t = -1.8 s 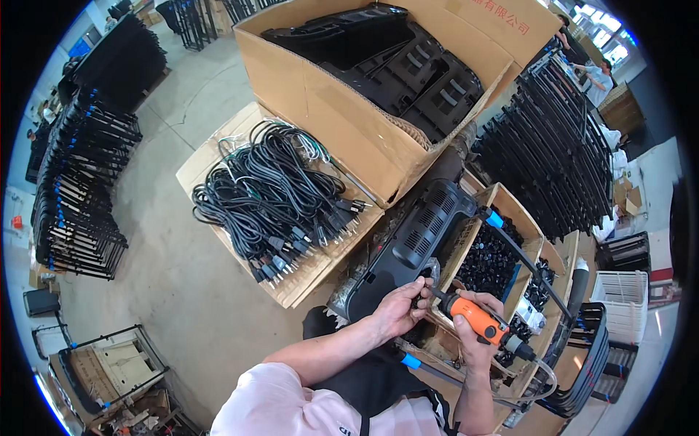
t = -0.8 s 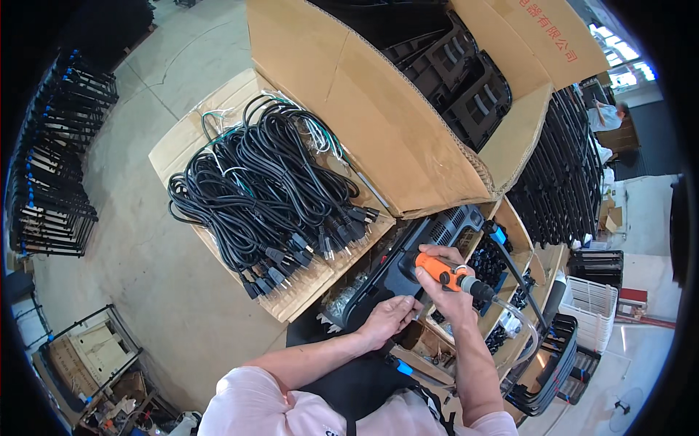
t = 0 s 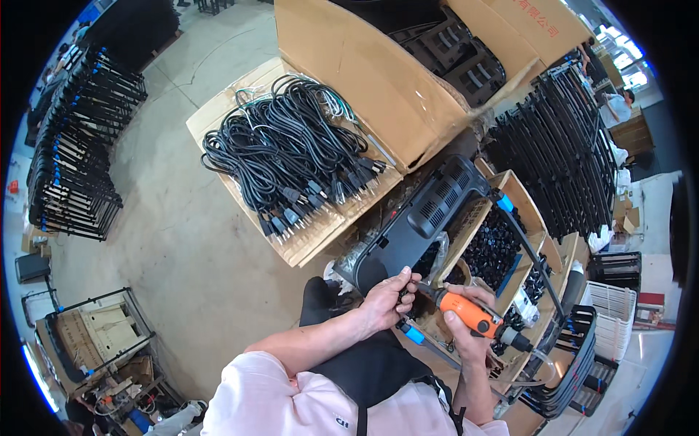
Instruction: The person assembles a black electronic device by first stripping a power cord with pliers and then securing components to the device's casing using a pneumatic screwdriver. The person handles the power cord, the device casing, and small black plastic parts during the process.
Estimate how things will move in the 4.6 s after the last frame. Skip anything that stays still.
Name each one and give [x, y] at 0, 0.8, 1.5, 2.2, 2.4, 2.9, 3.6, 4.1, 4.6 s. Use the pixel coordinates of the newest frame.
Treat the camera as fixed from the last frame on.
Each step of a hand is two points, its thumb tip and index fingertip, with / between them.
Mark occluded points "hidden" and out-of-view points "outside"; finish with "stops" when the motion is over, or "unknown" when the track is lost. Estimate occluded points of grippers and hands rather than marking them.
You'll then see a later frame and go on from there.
orange pneumatic screwdriver: [473, 314] [445, 361] [420, 349] [429, 352] [426, 350] [418, 347] [397, 330] [411, 328] [432, 322]
handful of small black screws: [402, 294] [387, 343] [375, 334] [364, 325] [365, 324] [368, 325] hidden hidden [364, 297]
left hand: [405, 268]/[416, 279] [389, 324]/[402, 331] [375, 316]/[379, 321] [367, 304]/[377, 313] [368, 304]/[378, 311] [372, 300]/[385, 308] [367, 309]/[375, 309] [359, 295]/[367, 305] [371, 279]/[376, 292]
right hand: [448, 315]/[467, 291] [425, 359]/[441, 341] [403, 345]/[410, 331] [405, 352]/[420, 330] [402, 350]/[417, 328] [395, 345]/[409, 324] [378, 326]/[385, 311] [386, 326]/[398, 304] [407, 321]/[426, 294]

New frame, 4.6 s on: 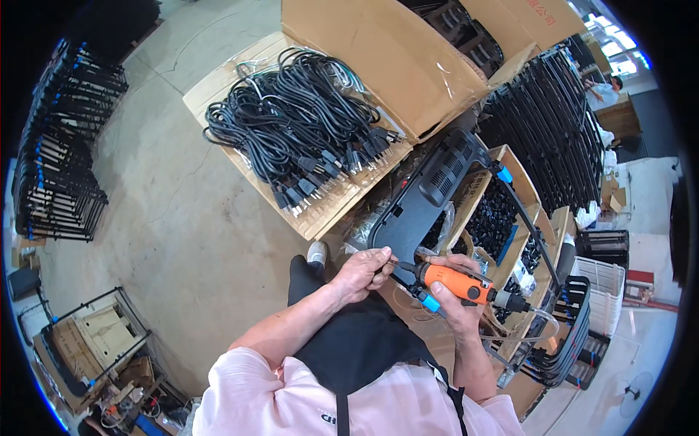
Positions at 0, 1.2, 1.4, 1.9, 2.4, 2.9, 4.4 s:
orange pneumatic screwdriver: [459, 284] [428, 247] [426, 243] [460, 244] [503, 240] [543, 211] [532, 161]
handful of small black screws: [381, 268] hidden hidden [375, 253] [425, 228] [478, 210] [475, 178]
left hand: [388, 249]/[393, 262] [391, 253]/[400, 263] [388, 253]/[398, 260] [385, 230]/[391, 241] [431, 206]/[440, 212] [482, 191]/[488, 197] [473, 160]/[481, 164]
right hand: [435, 286]/[451, 258] [403, 244]/[413, 226] [401, 243]/[410, 226] [432, 246]/[450, 218] [478, 238]/[496, 216] [526, 205]/[536, 191] [519, 157]/[523, 145]

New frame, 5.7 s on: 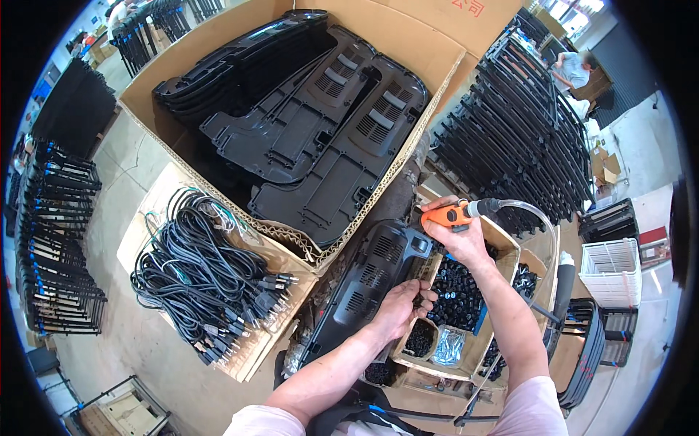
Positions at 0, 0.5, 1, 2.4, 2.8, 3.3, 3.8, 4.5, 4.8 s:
orange pneumatic screwdriver: [450, 216] [454, 221] [453, 255] [408, 226] [403, 219] [414, 212] [406, 221] [525, 362] [515, 375]
handful of small black screws: [417, 301] [405, 296] [391, 273] [380, 332] [368, 345] [358, 364] [362, 365] hidden hidden
left hand: [419, 279]/[430, 284] [405, 275]/[414, 277] [379, 248]/[389, 251] [374, 313]/[387, 317] [365, 328]/[377, 332] [354, 348]/[367, 350] [360, 349]/[372, 351] [399, 366]/[393, 365] [429, 354]/[419, 353]
right hand: [427, 226]/[431, 209] [431, 231]/[439, 204] [425, 265]/[433, 230] [378, 241]/[385, 228] [379, 234]/[387, 208] [390, 222]/[402, 204] [381, 234]/[390, 212] [512, 362]/[525, 339] [506, 375]/[515, 359]

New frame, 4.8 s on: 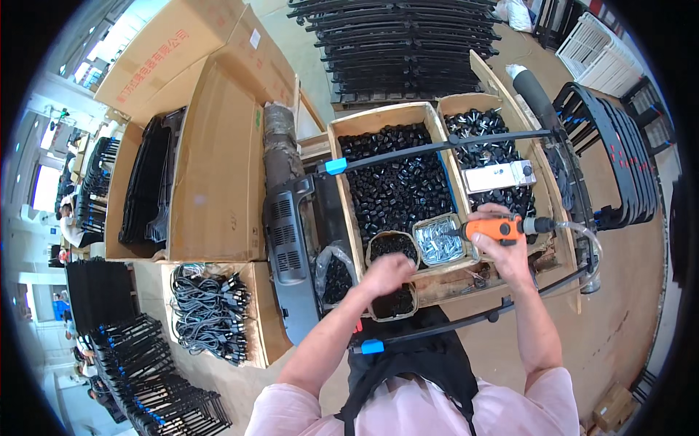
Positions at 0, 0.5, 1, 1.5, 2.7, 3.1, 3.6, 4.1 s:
orange pneumatic screwdriver: [495, 229] [491, 225] [452, 192] [429, 191] stops
small black plastic foot: hidden hidden hidden [367, 239] [363, 290] [349, 299] [314, 307] [289, 311]
left hand: [410, 263]/[406, 268] [399, 229]/[397, 216] [399, 217]/[393, 206] [360, 235]/[376, 240] [361, 294]/[367, 289] [348, 301]/[358, 298] [316, 317]/[329, 315] [307, 342]/[319, 336]
right hand: [476, 237]/[482, 210] [474, 233]/[479, 210] [434, 198]/[440, 182] [431, 234]/[434, 230] [370, 267]/[370, 267] [352, 295]/[354, 290] [318, 312]/[312, 299] [293, 314]/[285, 304]

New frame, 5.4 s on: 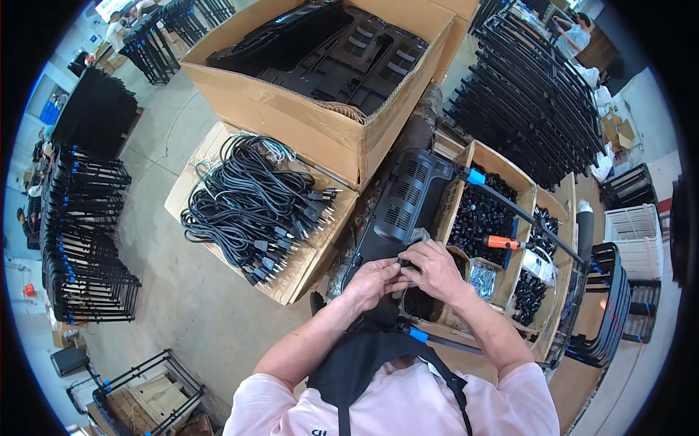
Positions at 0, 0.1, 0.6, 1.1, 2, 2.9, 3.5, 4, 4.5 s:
small black plastic foot: [403, 263] [403, 255] [401, 232] [397, 177] hidden hidden hidden hidden hidden
handful of small black screws: hidden hidden hidden hidden hidden hidden hidden [447, 275] [441, 297]
left hand: [397, 263]/[405, 261] [397, 257]/[406, 253] [392, 237]/[397, 228] [395, 267]/[403, 259] [402, 282]/[408, 276] [434, 288]/[438, 285] [432, 265]/[440, 267] [445, 263]/[452, 263] [444, 279]/[450, 281]
right hand: [408, 270]/[406, 256] [408, 264]/[405, 249] [400, 235]/[395, 224] [395, 181]/[395, 171] [450, 226]/[451, 223] [438, 267]/[435, 265] [453, 266]/[451, 263] [481, 265]/[476, 261] [492, 237]/[495, 237]

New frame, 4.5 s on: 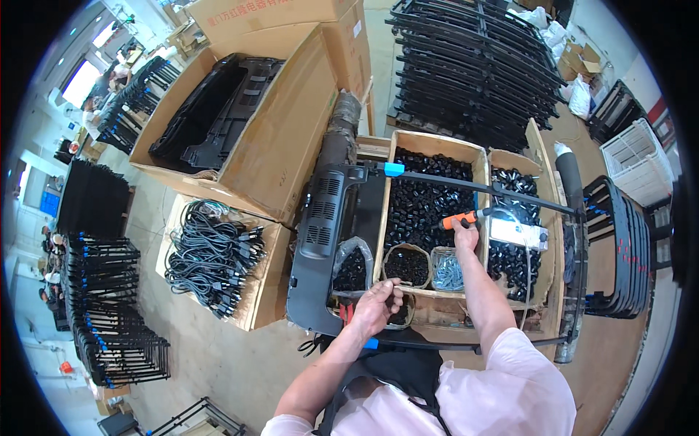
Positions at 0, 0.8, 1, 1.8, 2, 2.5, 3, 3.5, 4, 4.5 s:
orange pneumatic screwdriver: [460, 219] [449, 220] [447, 234] [379, 253] [377, 245] [343, 178] [332, 170] [314, 162] [326, 176] [343, 203]
handful of small black screws: [390, 300] [370, 296] [362, 280] [348, 257] [347, 254] [351, 274] [344, 278] [345, 278] [328, 246] [330, 241]
left hand: [387, 282]/[397, 282] [366, 276]/[373, 279] [356, 258]/[365, 263] [336, 237]/[346, 237] [336, 237]/[347, 235] [342, 255]/[357, 257] [336, 258]/[347, 263] [339, 258]/[349, 258] [316, 229]/[325, 227] [317, 225]/[324, 222]
right hand: [451, 221]/[457, 220] [434, 220]/[444, 213] [427, 237]/[439, 216] [361, 259]/[377, 230] [358, 250]/[373, 221] [322, 187]/[331, 165] [311, 184]/[318, 163] [300, 182]/[304, 167] [304, 192]/[308, 167] [321, 217]/[327, 190]

